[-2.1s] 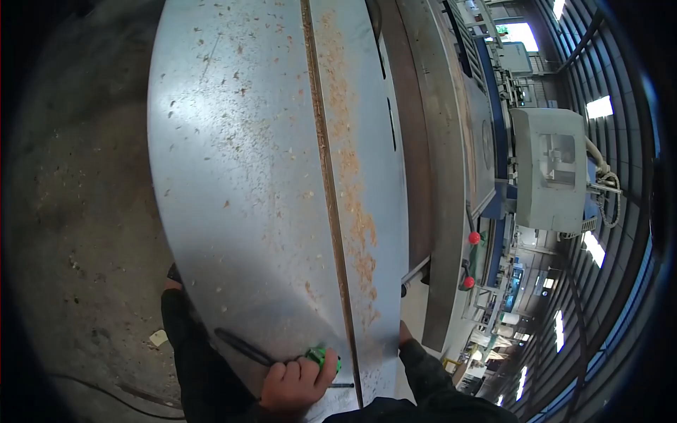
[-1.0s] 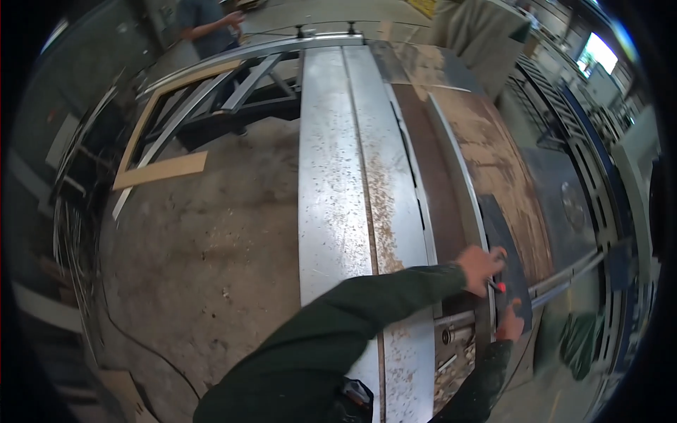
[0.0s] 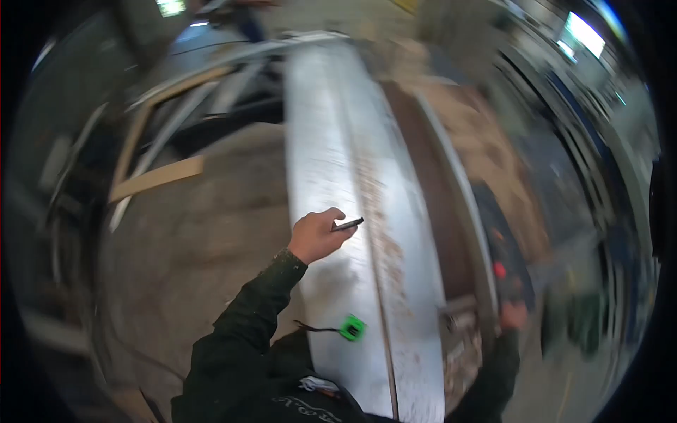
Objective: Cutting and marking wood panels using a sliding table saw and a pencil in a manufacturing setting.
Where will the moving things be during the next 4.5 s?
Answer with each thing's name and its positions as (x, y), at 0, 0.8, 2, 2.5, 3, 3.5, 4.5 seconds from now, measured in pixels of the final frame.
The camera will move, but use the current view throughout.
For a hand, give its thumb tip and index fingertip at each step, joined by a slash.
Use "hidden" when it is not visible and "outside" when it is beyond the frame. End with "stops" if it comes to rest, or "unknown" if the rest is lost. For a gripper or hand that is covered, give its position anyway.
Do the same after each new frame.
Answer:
black marker pen: (347, 224) (492, 213) (489, 217) (489, 214) (494, 219) (497, 216) (408, 147)
saw rip fence with red knobs: (491, 249) (498, 233) (484, 243) (481, 238) (486, 248) (491, 245) (400, 171)
left hand: (351, 229)/(341, 222) (484, 217)/(485, 207) (481, 224)/(482, 212) (482, 222)/(483, 209) (485, 226)/(487, 216) (486, 219)/(490, 211) (396, 163)/(396, 149)
right hand: (511, 309)/(516, 309) (542, 269)/(538, 270) (537, 276)/(536, 277) (534, 275)/(533, 275) (539, 282)/(532, 284) (536, 277)/(528, 282) (507, 190)/(499, 196)

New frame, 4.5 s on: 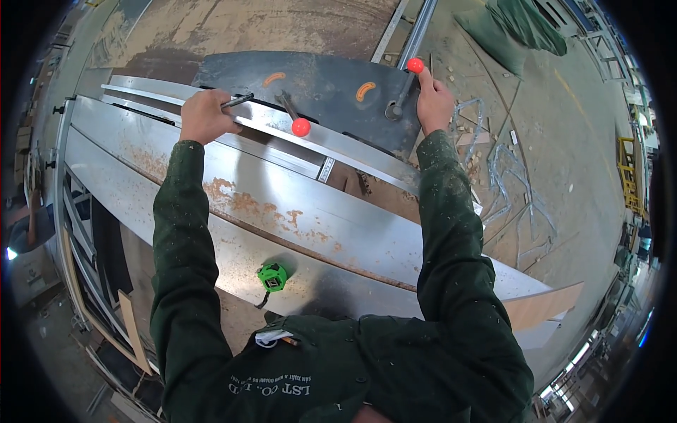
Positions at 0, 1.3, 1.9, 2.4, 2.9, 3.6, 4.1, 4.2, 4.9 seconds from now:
black marker pen: (237, 102) (293, 138) (311, 149) (321, 137) (299, 114) hidden hidden hidden (101, 315)
saw rip fence with red knobs: (291, 109) (386, 136) (389, 148) (391, 149) (385, 130) (372, 128) (363, 127) stops
left hand: (233, 128)/(223, 116) (281, 153)/(285, 147) (293, 162)/(295, 156) (303, 151)/(306, 143) (284, 129)/(286, 123) outside outside outside (97, 309)/(100, 305)
right hand: (423, 71)/(423, 82) (407, 220)/(433, 201) (518, 266)/(522, 274) (447, 258)/(476, 222) (375, 157)/(400, 151) (307, 349)/(329, 345) (229, 421)/(240, 421) (216, 416)/(223, 416) (98, 290)/(102, 286)

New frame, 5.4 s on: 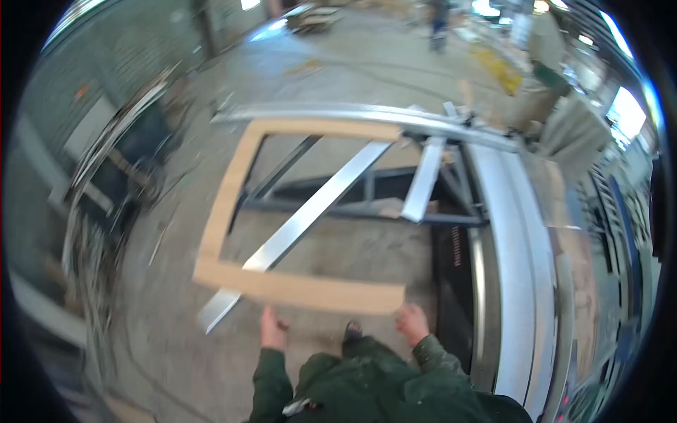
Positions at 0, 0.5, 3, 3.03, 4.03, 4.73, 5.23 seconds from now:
black marker pen: (280, 325) (258, 273) hidden hidden hidden hidden outside
U-shaped wood panel: (224, 201) (211, 156) hidden hidden (183, 146) stops
left hand: (259, 305)/(267, 309) (263, 262)/(268, 269) unknown
right hand: (397, 310)/(396, 308) (367, 278)/(365, 280) unknown

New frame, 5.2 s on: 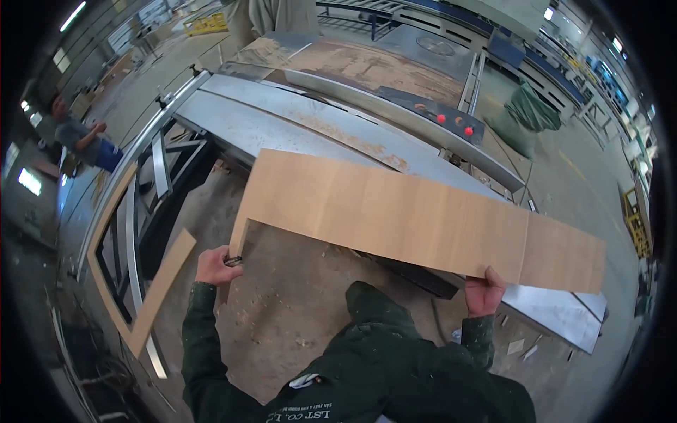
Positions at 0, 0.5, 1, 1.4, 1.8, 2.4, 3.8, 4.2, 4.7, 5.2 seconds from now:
black marker pen: (233, 260) (145, 133) (158, 90) (176, 76) (191, 66) (196, 95) (169, 108) (170, 114) (208, 108) (236, 117)
L-shaped wood panel: (423, 222) (229, 75) (238, 60) (248, 56) (261, 85) (218, 75) (233, 84) (234, 92) (270, 75) (289, 72)
aluminium sliding saw table with outrigger: (381, 157) (381, 157) (381, 157) (381, 157) (381, 157) (381, 157) (223, 66) (238, 73) (307, 78) (325, 72)
left hand: (241, 268)/(233, 259) (149, 139)/(149, 138) (160, 95)/(158, 96) (173, 73)/(171, 74) (191, 67)/(187, 66) (197, 93)/(195, 99) (170, 111)/(167, 110) (171, 116)/(167, 115) (208, 109)/(202, 107) (240, 118)/(236, 123)
right hand: (491, 270)/(490, 256) (268, 112)/(275, 107) (236, 70)/(237, 71) (238, 60)/(238, 62) (256, 58)/(255, 62) (251, 85)/(264, 73) (250, 113)/(271, 111) (260, 120)/(281, 110) (317, 110)/(340, 104) (347, 119)/(365, 111)

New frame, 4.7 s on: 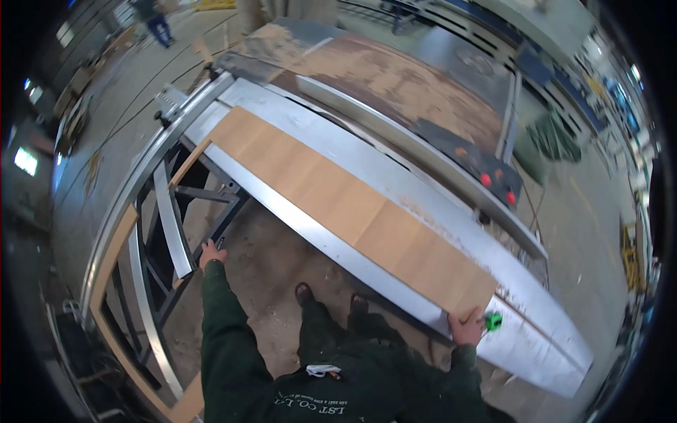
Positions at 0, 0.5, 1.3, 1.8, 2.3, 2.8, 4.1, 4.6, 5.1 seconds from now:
black marker pen: (220, 243) (302, 311) (402, 327) (461, 306) (456, 311) (474, 318) (479, 283) (457, 264) (457, 264)
L-shaped wood panel: (354, 211) (406, 248) (447, 269) (476, 291) (473, 296) (492, 309) (496, 272) (480, 263) (489, 259)
aluminium sliding saw table with outrigger: (413, 206) (464, 243) (495, 262) (509, 283) (510, 288) (468, 320) stops
left hand: (223, 251)/(208, 239) (312, 315)/(305, 321) (413, 327)/(408, 328) (469, 309)/(443, 309) (464, 312)/(438, 316) (482, 311)/(474, 317) (488, 278)/(479, 290) (467, 260)/(451, 273) (466, 258)/(456, 275)
right hand: (450, 318)/(481, 308) (485, 333)/(508, 326) (508, 341)/(527, 335) (532, 346)/(543, 337) (549, 318)/(553, 325) (566, 330)/(563, 333) (567, 320)/(564, 321) (554, 306)/(547, 307) (556, 301)/(552, 306)

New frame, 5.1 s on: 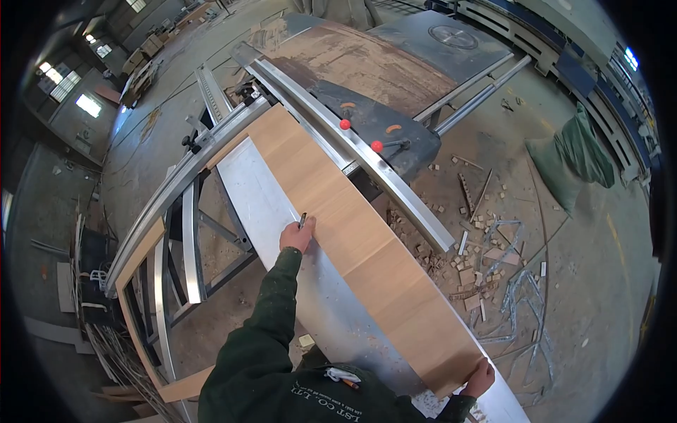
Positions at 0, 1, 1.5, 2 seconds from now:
black marker pen: (303, 221) (296, 247) (282, 298) (311, 296)
L-shaped wood panel: (354, 235) (363, 247) (364, 235) (362, 213)
left hand: (312, 218)/(307, 237) (303, 245)/(311, 257) (284, 299)/(289, 302) (319, 298)/(323, 297)
right hand: (487, 358)/(480, 363) (480, 359)/(493, 356) (383, 347)/(394, 327) (394, 363)/(409, 344)

